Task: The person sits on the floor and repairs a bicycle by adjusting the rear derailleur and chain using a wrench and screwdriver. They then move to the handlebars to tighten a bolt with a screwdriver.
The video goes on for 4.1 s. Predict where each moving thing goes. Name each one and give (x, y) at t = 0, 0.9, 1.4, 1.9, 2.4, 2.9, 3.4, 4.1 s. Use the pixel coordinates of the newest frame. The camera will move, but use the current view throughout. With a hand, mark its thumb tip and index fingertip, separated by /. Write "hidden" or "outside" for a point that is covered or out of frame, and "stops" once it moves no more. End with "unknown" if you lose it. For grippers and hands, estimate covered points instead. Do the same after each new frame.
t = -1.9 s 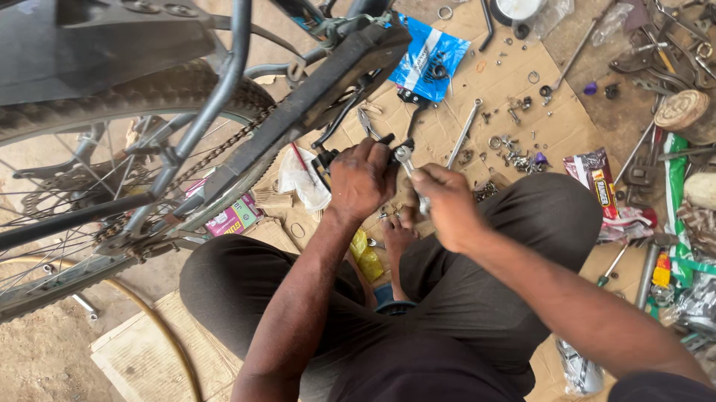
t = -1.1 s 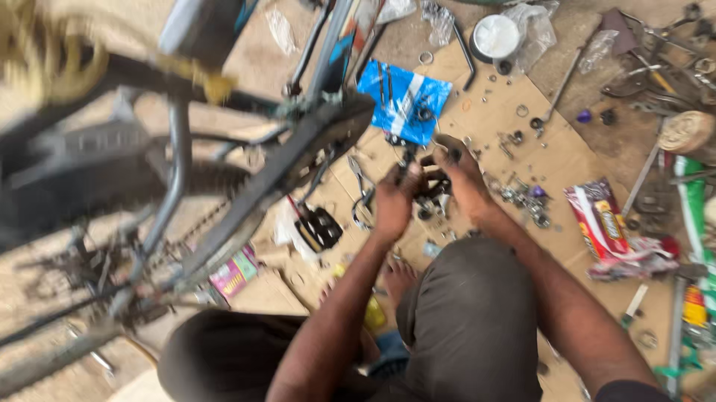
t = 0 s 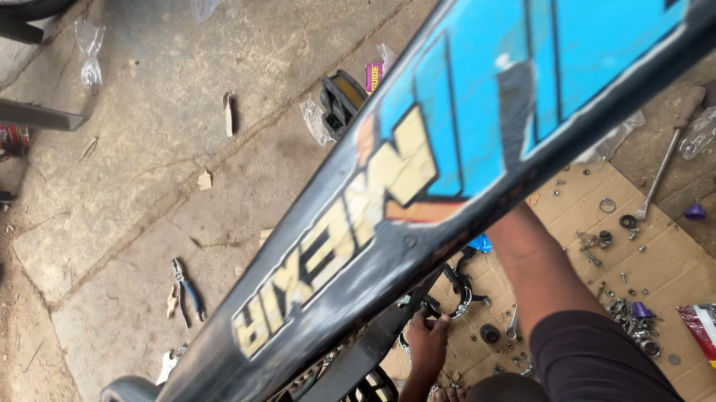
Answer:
black brake caliper: (459, 290) hidden hidden (466, 340) (466, 340) (466, 340) (463, 328) (471, 347)
black brake caliper: (421, 340) (421, 340) (421, 340) (421, 340) (445, 359) (454, 333) (465, 325) (477, 323)
clear plastic bag: hidden (460, 313) (445, 349) (420, 349) (411, 350) (419, 344) (428, 348) (440, 346)
left hand: (445, 320)/(434, 317) (455, 389)/(440, 368) outside/(425, 382) (405, 365)/(394, 377) (381, 355)/(378, 353) (390, 353)/(387, 349) (408, 351)/(403, 350) (430, 352)/(424, 348)
right hand: (438, 126)/(442, 123) (507, 315)/(504, 308) (463, 330)/(462, 322) (433, 359)/(425, 343) (457, 387)/(462, 374) (456, 310)/(453, 307) (456, 307)/(463, 299) (468, 318)/(470, 303)

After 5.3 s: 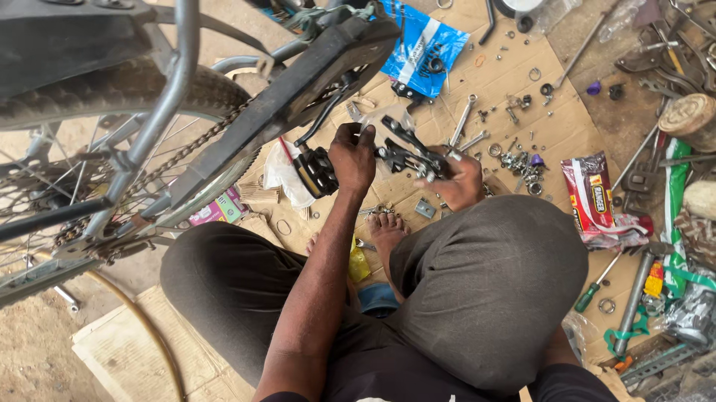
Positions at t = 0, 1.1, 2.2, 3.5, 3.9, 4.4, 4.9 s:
black brake caliper: (414, 143) (420, 161) (419, 167) hidden hidden (559, 170) hidden
black brake caliper: (403, 160) (413, 171) (407, 175) hidden hidden hidden hidden
clear plastic bag: (384, 134) (389, 137) (421, 162) (625, 202) (595, 171) (554, 170) (532, 161)
left hand: (369, 127)/(365, 131) (406, 149)/(401, 146) (383, 152)/(380, 156) (491, 169)/(496, 156) (482, 146)/(491, 136) (469, 147)/(467, 145) (449, 147)/(449, 144)
right hand: (416, 181)/(421, 154) (410, 179)/(410, 156) (414, 175)/(412, 173) (515, 164)/(518, 162) (495, 154)/(501, 147) (478, 201)/(485, 194) (496, 206)/(499, 197)

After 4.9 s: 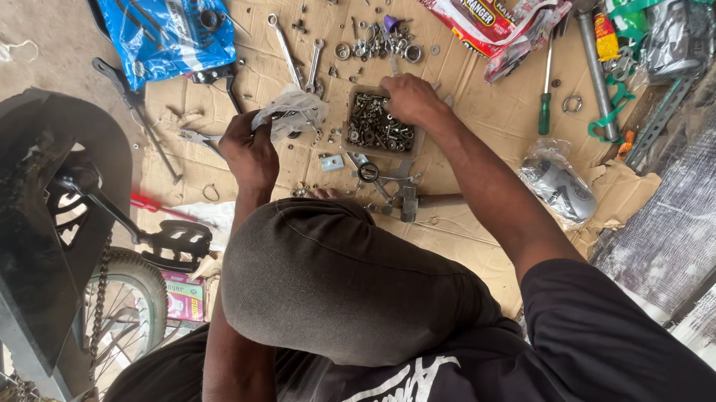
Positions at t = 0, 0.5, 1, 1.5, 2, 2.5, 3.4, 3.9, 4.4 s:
clear plastic bag: (293, 112) (289, 114) (299, 67) (300, 85) (247, 84) (202, 75) (93, 44) (28, 25) (28, 25)
plastic tub of nuts and bolts: (381, 122) (443, 99) (471, 76) stops
left hand: (265, 118)/(265, 112) (262, 124)/(261, 121) (283, 102)/(281, 99) (171, 238)/(147, 223) (262, 228)/(255, 218) (213, 215)/(192, 202) (242, 212)/(223, 193) (361, 90)/(345, 63) (372, 105)/(359, 74)
right hand: (390, 103)/(387, 90) (469, 85)/(474, 72) (304, 94)/(281, 64) (285, 73)/(286, 60) (219, 68)/(227, 77) (161, 64)/(164, 72) (223, 73)/(221, 77) (403, 48)/(400, 43) (444, 61)/(442, 55)

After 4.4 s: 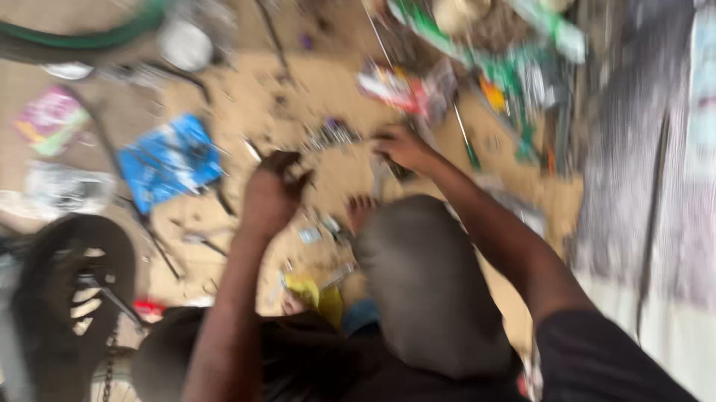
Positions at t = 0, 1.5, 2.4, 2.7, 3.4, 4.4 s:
cream cylindrical cup: (459, 11) (459, 11) (346, 35) stops
round wooden block: outside outside outside outside (294, 13) (294, 13)
left hand: (310, 169)/(297, 151) (333, 93)/(325, 74) (337, 71)/(330, 59) (341, 65)/(334, 50) (325, 99)/(315, 77) (329, 132)/(308, 97)
right hand: (370, 136)/(368, 132) (475, 36)/(485, 7) (359, 60)/(359, 49) outside outside outside

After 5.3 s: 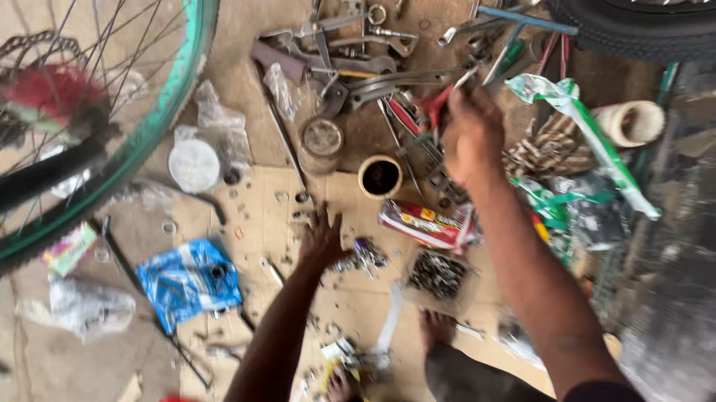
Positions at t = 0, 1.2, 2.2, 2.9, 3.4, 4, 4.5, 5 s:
left hand: (351, 252)/(334, 206) outside unknown

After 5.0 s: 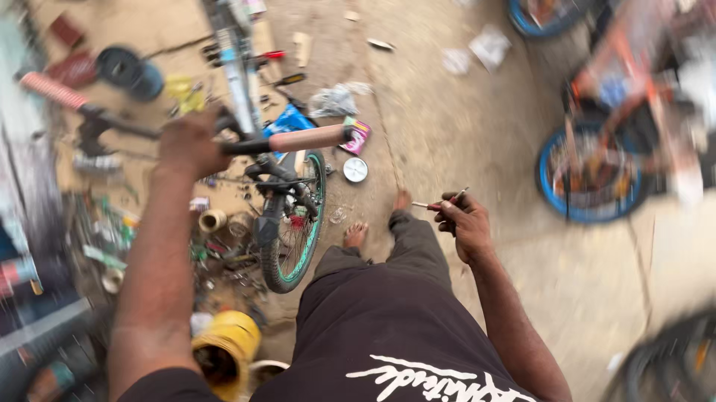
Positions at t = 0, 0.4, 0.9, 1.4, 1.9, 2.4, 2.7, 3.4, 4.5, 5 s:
red three-way hex wrench: (442, 205) (471, 6) (235, 59) (210, 73) (208, 82) (210, 76) (192, 78) (200, 76) (219, 74) (215, 81)
grey and blue bicycle: (246, 100) (245, 74) (227, 72) (209, 78) (216, 83) (201, 62) (200, 62) (205, 57) (220, 57) (214, 45)
left hand: (230, 150)/(221, 110) (264, 135)/(234, 109) (264, 138)/(233, 127) (255, 135)/(231, 123) (257, 134)/(228, 116) (255, 140)/(229, 114) (170, 80)/(174, 82) (203, 59)/(197, 101) (240, 109)/(231, 106) (253, 115)/(233, 112)
right hand: (447, 202)/(445, 197) outside (231, 63)/(225, 50) (211, 72)/(216, 73) (212, 75)/(209, 73) (224, 83)/(222, 78) (211, 78)/(209, 68) (213, 89)/(207, 78) (208, 72)/(225, 63) (210, 96)/(218, 84)

